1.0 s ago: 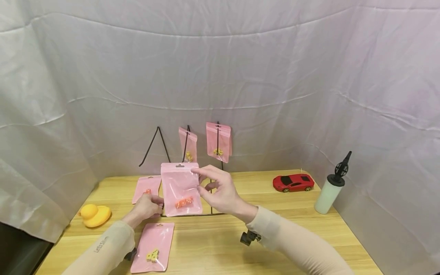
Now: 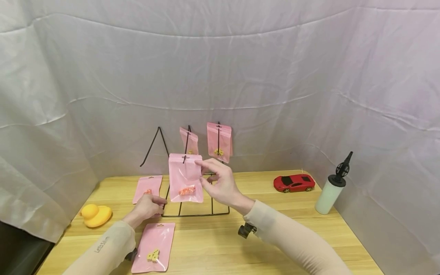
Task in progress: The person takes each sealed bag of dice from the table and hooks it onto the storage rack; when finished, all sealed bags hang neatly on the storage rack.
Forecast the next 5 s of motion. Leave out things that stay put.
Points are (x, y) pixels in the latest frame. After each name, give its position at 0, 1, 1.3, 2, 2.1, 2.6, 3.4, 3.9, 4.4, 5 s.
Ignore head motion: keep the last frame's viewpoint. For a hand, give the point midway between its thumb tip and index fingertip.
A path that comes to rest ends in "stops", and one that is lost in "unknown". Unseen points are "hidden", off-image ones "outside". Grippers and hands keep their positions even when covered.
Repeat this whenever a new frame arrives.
pink bag of orange dice: (186, 179) (186, 166) (186, 162) (187, 155) stops
pink bag of yellow dice: (154, 247) (154, 247) (154, 247) (154, 247) (154, 247) (154, 247) (154, 248) (157, 246) (155, 244) (153, 234)
left hand: (166, 207) (166, 207) (166, 207) (167, 207) (167, 207) (166, 207) (161, 225) (159, 239) (154, 231) (152, 221)
right hand: (200, 170) (199, 160) (198, 156) (197, 150) (197, 150) (200, 161) (227, 200) stops

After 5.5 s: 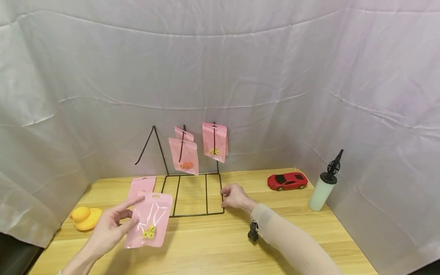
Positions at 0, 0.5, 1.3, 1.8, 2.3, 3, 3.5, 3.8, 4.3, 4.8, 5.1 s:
pink bag of yellow dice: (149, 221) (145, 210) (137, 187) (136, 187) (138, 182) (140, 176) (143, 169) (145, 166) (147, 160) (149, 156) (150, 154)
left hand: (144, 208) (135, 201) (123, 181) (123, 181) (126, 176) (129, 168) (132, 162) (134, 160) (136, 154) (138, 150) (140, 149)

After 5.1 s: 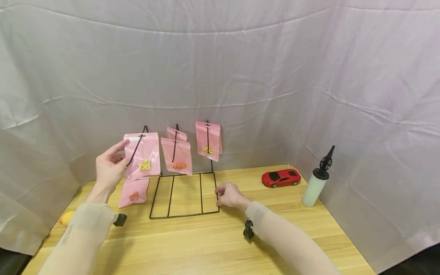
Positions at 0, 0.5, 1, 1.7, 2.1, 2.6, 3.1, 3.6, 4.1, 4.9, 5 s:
pink bag of orange dice: (135, 192) (135, 192) (135, 192) (136, 190) (132, 193) (121, 187) (115, 181) (111, 182) (111, 190) (117, 199) (120, 199)
left hand: (132, 149) (133, 148) (129, 160) (135, 188) (129, 190) (116, 181) (111, 173) (105, 174) (105, 182) (107, 194) (109, 195)

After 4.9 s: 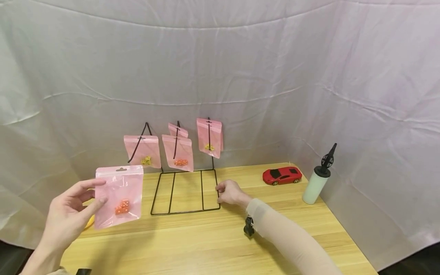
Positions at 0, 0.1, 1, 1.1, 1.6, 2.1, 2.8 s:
pink bag of orange dice: (119, 196) (122, 196) (129, 187) (129, 187) (133, 180) (135, 172) (139, 163)
left hand: (108, 191) (110, 191) (118, 182) (118, 181) (123, 174) (126, 166) (130, 158)

